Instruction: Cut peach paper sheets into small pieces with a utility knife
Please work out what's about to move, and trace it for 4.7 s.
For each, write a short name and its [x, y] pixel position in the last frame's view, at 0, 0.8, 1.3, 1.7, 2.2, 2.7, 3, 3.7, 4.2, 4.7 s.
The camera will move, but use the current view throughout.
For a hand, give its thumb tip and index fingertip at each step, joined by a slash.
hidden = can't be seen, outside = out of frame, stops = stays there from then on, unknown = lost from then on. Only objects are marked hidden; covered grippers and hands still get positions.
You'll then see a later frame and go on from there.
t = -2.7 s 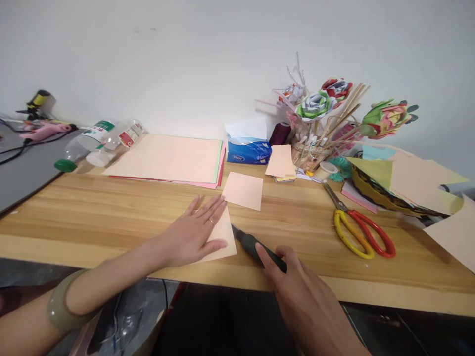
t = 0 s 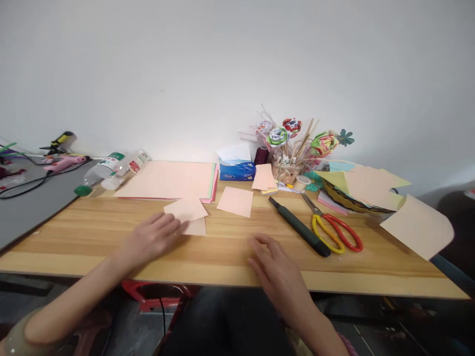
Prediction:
peach paper piece: [193, 226] [231, 249] [243, 245] [258, 254] [239, 264] [237, 254] [237, 252] [237, 250] [237, 250] [237, 244]
peach paper square: [186, 210] [213, 255] [212, 258] [168, 203] [184, 202] stops
left hand: [177, 230]/[193, 226] [174, 272]/[192, 262] [192, 289]/[206, 281] [147, 228]/[155, 216] [186, 228]/[194, 219] [214, 267]/[222, 258] [218, 252]/[213, 244] [217, 251]/[215, 251] [215, 253]/[214, 250] [216, 247]/[215, 246]
right hand: [255, 258]/[247, 241] [229, 299]/[233, 252] [245, 288]/[251, 255] [267, 290]/[268, 263] [265, 285]/[253, 271] [262, 263]/[255, 261] [259, 257]/[259, 250] [259, 253]/[252, 257] [259, 253]/[253, 254] [260, 246]/[253, 247]

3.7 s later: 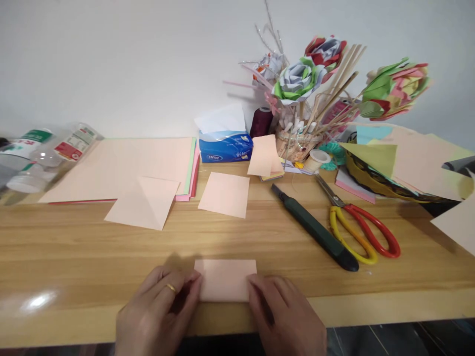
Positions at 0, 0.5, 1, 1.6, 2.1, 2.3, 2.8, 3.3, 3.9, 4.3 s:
peach paper piece: [226, 280] [225, 278] [225, 270] [226, 270] [225, 270] [225, 270] [230, 272] [228, 274] [218, 281] [219, 285]
left hand: [196, 282]/[194, 278] [194, 281]/[194, 275] [195, 273]/[194, 270] [194, 271]/[195, 270] [194, 270]/[194, 272] [195, 268]/[194, 273] [220, 272]/[233, 271] [207, 318]/[224, 293] [160, 317]/[192, 298] [146, 329]/[182, 312]
right hand: [258, 284]/[248, 281] [259, 281]/[250, 276] [259, 272]/[250, 266] [259, 270]/[250, 263] [257, 272]/[249, 264] [257, 272]/[250, 264] [261, 278]/[250, 267] [236, 317]/[226, 291] [261, 315]/[245, 290] [267, 325]/[255, 293]

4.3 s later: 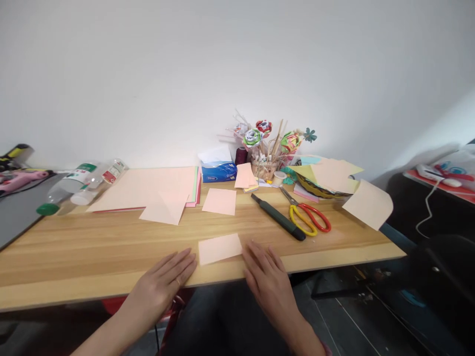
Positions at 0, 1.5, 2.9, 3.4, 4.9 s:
dark green utility knife: [281, 218] [246, 285] [243, 286] [243, 286] [237, 283]
peach paper piece: [220, 248] [208, 243] [207, 243] hidden [207, 243]
left hand: [176, 276]/[197, 266] [212, 248]/[219, 228] [212, 247]/[219, 227] unknown
right hand: [250, 267]/[242, 249] [276, 310]/[247, 284] [285, 320]/[243, 286] [283, 318]/[243, 288] [273, 313]/[240, 279]

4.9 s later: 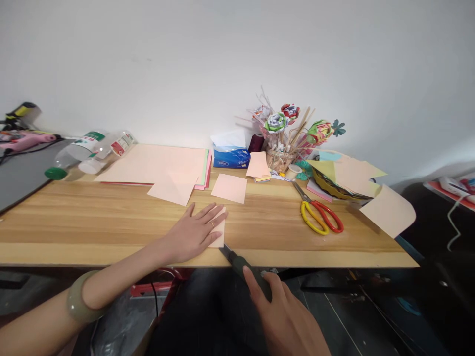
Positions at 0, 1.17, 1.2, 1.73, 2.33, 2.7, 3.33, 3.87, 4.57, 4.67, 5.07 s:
dark green utility knife: [244, 271] [246, 250] [246, 250] [242, 238] [238, 224] [236, 219] [285, 210] [311, 221] stops
peach paper piece: [217, 228] [215, 221] [215, 221] [215, 221] [215, 221] [213, 221] [209, 222] [251, 215] [280, 194] stops
peach paper square: [229, 188] [229, 188] [229, 188] [229, 188] [229, 188] [229, 188] [229, 188] [229, 188] [228, 210] [226, 217] [217, 242]
left hand: [221, 234]/[228, 213] [217, 224]/[220, 205] stops
right hand: [280, 305]/[247, 268] [271, 276]/[244, 246] [271, 275]/[244, 245] [261, 258]/[239, 234] [250, 241]/[235, 221] [246, 234]/[235, 216] [296, 232]/[285, 211] [263, 221]/[264, 204] [237, 234]/[237, 214] [238, 237]/[233, 224] [233, 271]/[228, 254]

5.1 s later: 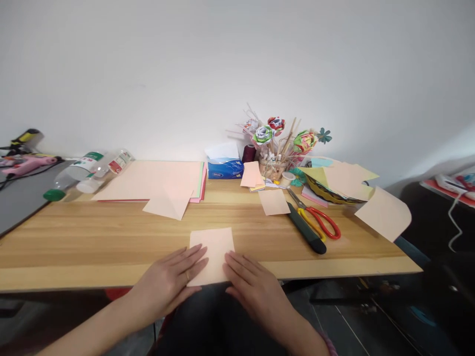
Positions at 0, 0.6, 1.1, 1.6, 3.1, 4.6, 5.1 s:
peach paper square: [212, 255] [218, 245] [238, 226] [164, 206] stops
peach paper piece: hidden [214, 270] [216, 261] [220, 257] [216, 250] stops
left hand: [197, 285]/[209, 260] [201, 265]/[198, 229] [189, 260]/[211, 249] [137, 211]/[159, 196] [192, 253]/[187, 258] [193, 251]/[194, 249] unknown
right hand: [227, 286]/[222, 268] [237, 256]/[232, 263] [263, 239]/[255, 247] [239, 278]/[230, 276] [239, 255]/[234, 252] [238, 254]/[229, 248] [238, 253]/[230, 245]

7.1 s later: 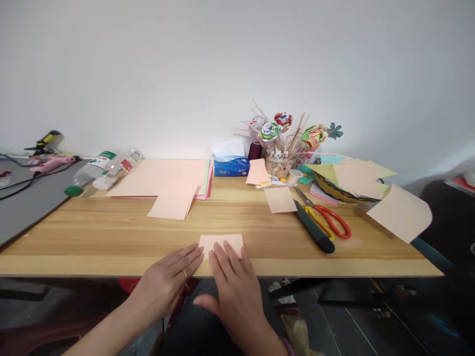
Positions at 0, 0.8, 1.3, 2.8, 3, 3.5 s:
dark green utility knife: [313, 226] [313, 226] [300, 212] [235, 278] [236, 279] [238, 274]
peach paper piece: [221, 249] [208, 248] [207, 243] [207, 239] stops
left hand: [183, 273]/[208, 256] [176, 286]/[195, 264] [187, 285]/[198, 261] [206, 244]/[215, 226] stops
right hand: [199, 299]/[215, 253] [268, 252]/[274, 228] [308, 222]/[305, 208] [250, 302]/[238, 275] [249, 301]/[238, 274] [254, 296]/[240, 270]

